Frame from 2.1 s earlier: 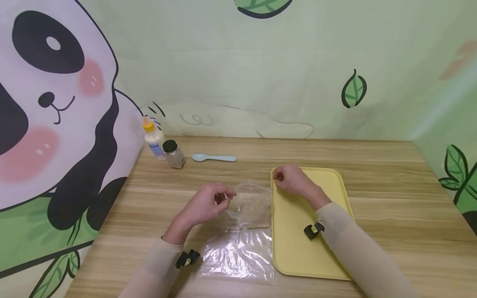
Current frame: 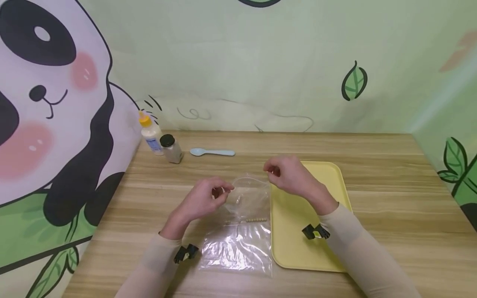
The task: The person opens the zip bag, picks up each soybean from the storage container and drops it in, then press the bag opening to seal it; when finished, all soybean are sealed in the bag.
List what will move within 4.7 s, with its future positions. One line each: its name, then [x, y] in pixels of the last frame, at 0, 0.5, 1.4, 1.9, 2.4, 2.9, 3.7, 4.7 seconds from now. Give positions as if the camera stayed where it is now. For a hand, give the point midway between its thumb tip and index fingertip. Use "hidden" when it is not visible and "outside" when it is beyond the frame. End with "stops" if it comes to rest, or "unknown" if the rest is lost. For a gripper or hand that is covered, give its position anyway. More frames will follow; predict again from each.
small pale soybean: [266, 172] [259, 174] [245, 183] hidden hidden hidden hidden hidden
right hand: [263, 172] [256, 174] [244, 181] [246, 180] [250, 176] [256, 173] [265, 169] [271, 171]

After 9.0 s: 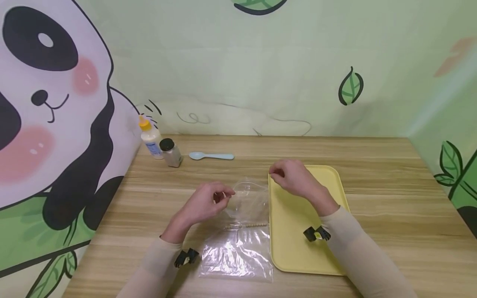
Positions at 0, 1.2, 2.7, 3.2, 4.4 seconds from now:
small pale soybean: [270, 175] [252, 183] hidden hidden hidden
right hand: [265, 173] [248, 182] [250, 182] [255, 178] [269, 170]

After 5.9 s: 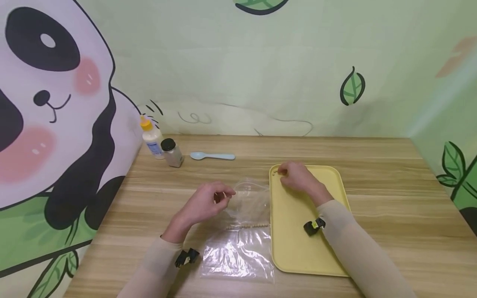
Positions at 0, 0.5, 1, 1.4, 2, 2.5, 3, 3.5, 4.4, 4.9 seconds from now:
small pale soybean: hidden hidden hidden hidden hidden [275, 177] [273, 174] [269, 174] [255, 185] [249, 194]
right hand: [274, 173] [269, 174] [269, 177] [271, 178] [271, 178] [271, 175] [269, 173] [265, 174] [252, 183] [247, 191]

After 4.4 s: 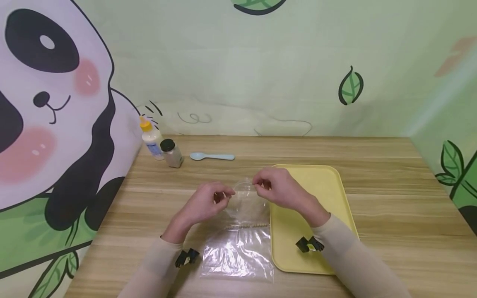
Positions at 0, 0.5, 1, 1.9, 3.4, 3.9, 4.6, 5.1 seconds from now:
clear plastic zip bag: [239, 233] [240, 233] [240, 232] [239, 232] [240, 226] [242, 217] stops
small pale soybean: [254, 185] [248, 194] hidden hidden hidden hidden hidden hidden
right hand: [252, 183] [247, 191] [246, 192] [255, 177] [270, 166] [270, 167] stops

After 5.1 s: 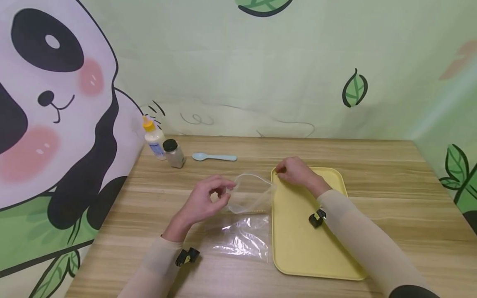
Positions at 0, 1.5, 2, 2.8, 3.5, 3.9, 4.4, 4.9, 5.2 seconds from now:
small pale soybean: hidden hidden [278, 168] [272, 167] [264, 176] [257, 183] [255, 184] hidden hidden
right hand: [271, 172] [272, 170] [272, 167] [267, 166] [260, 176] [255, 182] [253, 183] [254, 182] [256, 180]

